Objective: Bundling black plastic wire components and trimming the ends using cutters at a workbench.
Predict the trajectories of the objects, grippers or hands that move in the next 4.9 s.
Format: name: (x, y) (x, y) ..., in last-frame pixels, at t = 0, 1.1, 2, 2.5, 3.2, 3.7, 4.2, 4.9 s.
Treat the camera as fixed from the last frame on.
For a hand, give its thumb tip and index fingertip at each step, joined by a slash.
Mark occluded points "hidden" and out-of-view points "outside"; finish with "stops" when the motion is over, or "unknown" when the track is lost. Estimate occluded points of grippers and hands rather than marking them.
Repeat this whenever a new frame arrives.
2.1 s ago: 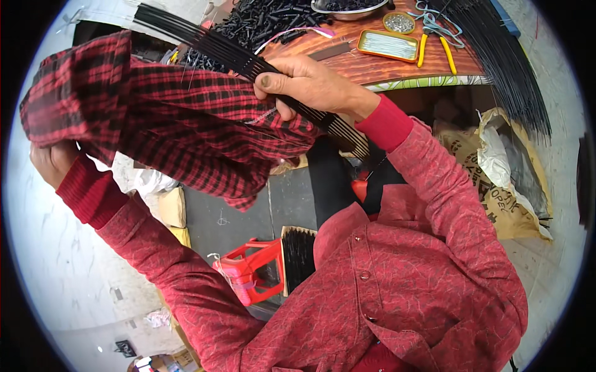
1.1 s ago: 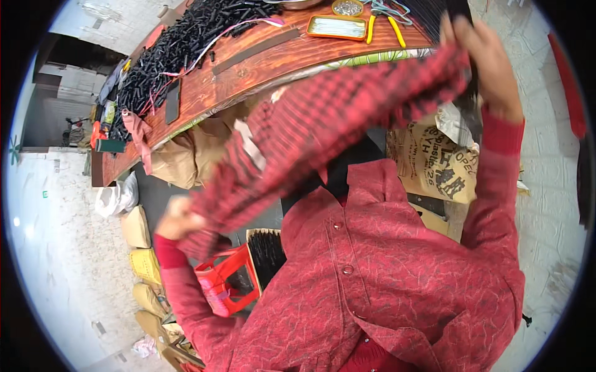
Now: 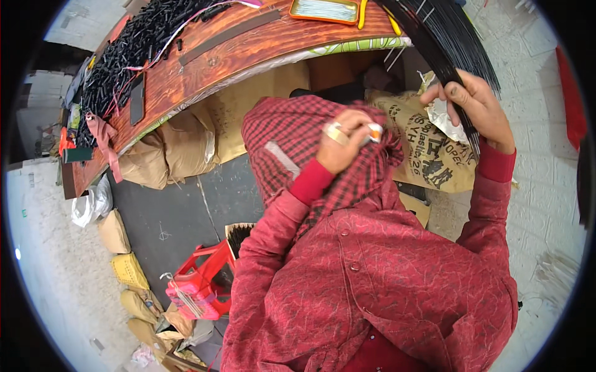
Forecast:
red and black plaid cloth: (312, 153) (291, 151) stops
bundle of black ribs: (433, 58) (288, 56) (260, 53) (254, 48) (353, 155) (372, 156) (387, 144) (364, 106)
left hand: (366, 131)/(368, 127) (251, 95)/(259, 83) outside (230, 1)/outside (445, 236)/(472, 205) (233, 148)/(242, 149) (244, 205)/(250, 202) (232, 185)/(237, 180)
right hand: (448, 83)/(446, 96) (290, 66)/(284, 85) (262, 65)/(256, 82) (251, 33)/(238, 50) (286, 71)/(279, 89) (320, 51)/(306, 71) (338, 46)/(327, 65) (312, 41)/(308, 62)

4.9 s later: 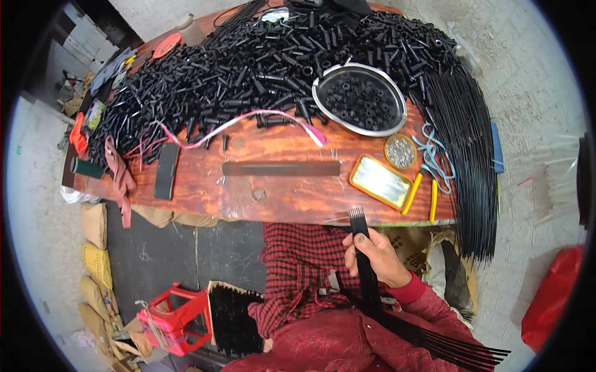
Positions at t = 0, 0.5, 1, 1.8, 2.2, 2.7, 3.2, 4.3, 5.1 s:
red and black plaid cloth: (300, 270) (294, 274) (285, 268) (292, 262) stops
bundle of black ribs: (374, 309) (362, 293) (370, 314) (341, 325) (346, 316) (351, 311) (349, 310) (346, 310) (353, 310)
pink plastic ribbon: (237, 118) (237, 118) (237, 118) (237, 118) (229, 124) (213, 100) (125, 100) (132, 140) (132, 140)
left hand: (233, 263)/(238, 259) (224, 268)/(228, 263) (216, 289)/(212, 288) (288, 235)/(292, 221) (216, 139)/(216, 132) (198, 109)/(199, 105) (104, 95)/(102, 89) (191, 126)/(197, 119) (241, 109)/(244, 99)
right hand: (360, 232)/(348, 242) (335, 226)/(325, 235) (343, 246)/(329, 253) (308, 259)/(299, 259) (322, 243)/(312, 247) (338, 232)/(326, 235) (338, 232)/(329, 236) (332, 229)/(323, 234) (347, 234)/(333, 238)

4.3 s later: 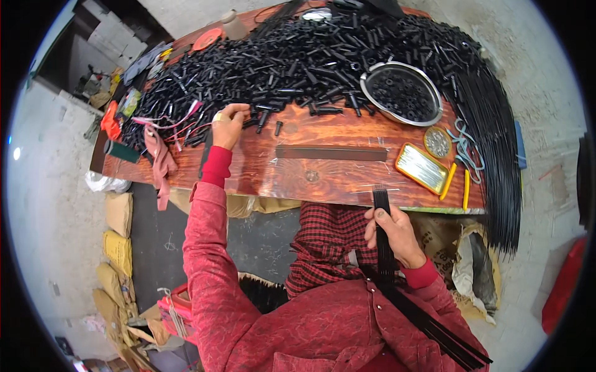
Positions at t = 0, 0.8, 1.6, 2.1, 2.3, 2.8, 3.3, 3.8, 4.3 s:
bundle of black ribs: (388, 288) (396, 287) (398, 294) (396, 301) (397, 303) stops
black plastic tube fitting: (278, 128) hidden (266, 121) (342, 196) (351, 198) (357, 198) (360, 196) (362, 198) (364, 199)
black plastic tube fitting: hidden hidden hidden (326, 185) (337, 191) (343, 193) (347, 194) stops
left hand: (240, 113)/(245, 107) (297, 96)/(299, 88) (280, 124)/(264, 119) (343, 200)/(345, 190) (349, 201)/(355, 194) (358, 202)/(361, 193) (360, 203)/(365, 191) (361, 205)/(368, 194) (364, 205)/(370, 194)
right hand: (380, 209)/(369, 215) (394, 212)/(380, 218) (395, 216)/(380, 222) (388, 230)/(375, 235) (390, 234)/(374, 238) (392, 235)/(374, 242) unknown

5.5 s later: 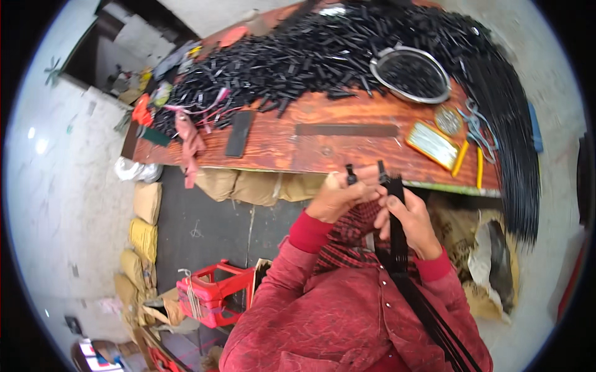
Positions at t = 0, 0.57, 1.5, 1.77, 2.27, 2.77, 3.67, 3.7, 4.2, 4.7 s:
black plastic tube fitting: (383, 172) (376, 167) (369, 170) (369, 169) (362, 169) (357, 170) (361, 174) (361, 173) (368, 171) (365, 176)
black plastic tube fitting: (351, 174) (349, 173) (348, 175) (343, 177) (333, 178) (331, 178) (339, 177) (339, 176) (341, 176) (333, 150)
left hand: (368, 187)/(378, 167) (367, 183)/(371, 165) (368, 184)/(372, 169) (368, 181)/(371, 167) (362, 181)/(365, 166) (357, 181)/(361, 165) (355, 184)/(361, 169) (356, 184)/(361, 169) (362, 182)/(369, 171) (331, 145)/(342, 137)
right hand: (391, 196)/(383, 200) (383, 194)/(376, 196) (386, 198)/(371, 206) (386, 197)/(373, 206) (381, 200)/(373, 196) (380, 199)/(367, 202) (383, 194)/(363, 192) (383, 194)/(363, 189) (389, 191)/(366, 181) (382, 191)/(361, 183)

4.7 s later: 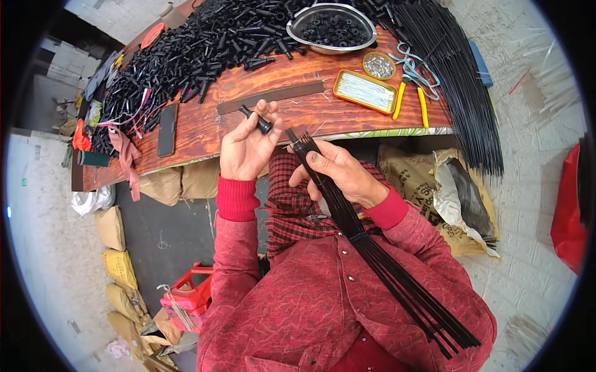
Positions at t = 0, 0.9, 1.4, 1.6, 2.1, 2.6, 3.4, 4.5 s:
bundle of black ribs: (359, 237) (360, 234) (359, 235) (360, 234) (360, 235) (360, 234) (323, 141) (259, 134)
black plastic tube fitting: (293, 139) (289, 139) (287, 140) (289, 138) (290, 144) (286, 144) (304, 91) hidden
black plastic tube fitting: (256, 119) (274, 116) (274, 123) (276, 122) (275, 126) (271, 129) (298, 73) (236, 88)
left hand: (252, 115)/(262, 104) (276, 123)/(279, 97) (277, 136)/(284, 106) (280, 136)/(284, 106) (284, 146)/(281, 111) (286, 157)/(275, 112) (288, 141)/(258, 99) (244, 102)/(237, 87)
right hand: (313, 150)/(292, 147) (309, 151)/(292, 156) (309, 151)/(294, 157) (311, 150)/(293, 154) (312, 152)/(291, 155) (306, 156)/(287, 159) (313, 102)/(301, 101) (267, 115)/(272, 107)

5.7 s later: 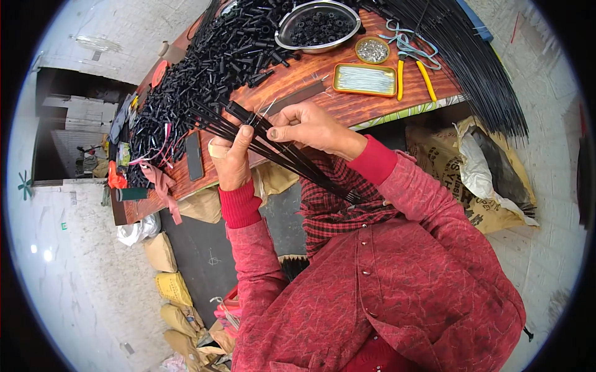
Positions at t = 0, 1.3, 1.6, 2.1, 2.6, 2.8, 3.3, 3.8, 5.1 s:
black plastic tube fitting: (242, 113) (233, 126) (231, 132) (235, 118) (237, 118) (240, 116) stops
left hand: (248, 126)/(244, 110) (251, 138)/(239, 119) (248, 146)/(233, 123) (250, 132)/(240, 111) (258, 133)/(243, 113) (261, 131)/(245, 110) (261, 130)/(247, 110) (257, 128)/(246, 109) (256, 127)/(247, 110)
right hand: (271, 133)/(278, 135) (269, 147)/(269, 141) (262, 156)/(268, 149) (262, 143)/(271, 136) (262, 137)/(275, 141) (257, 126)/(280, 135) (271, 131)/(278, 129) (276, 138)/(275, 125) (275, 136)/(278, 127)

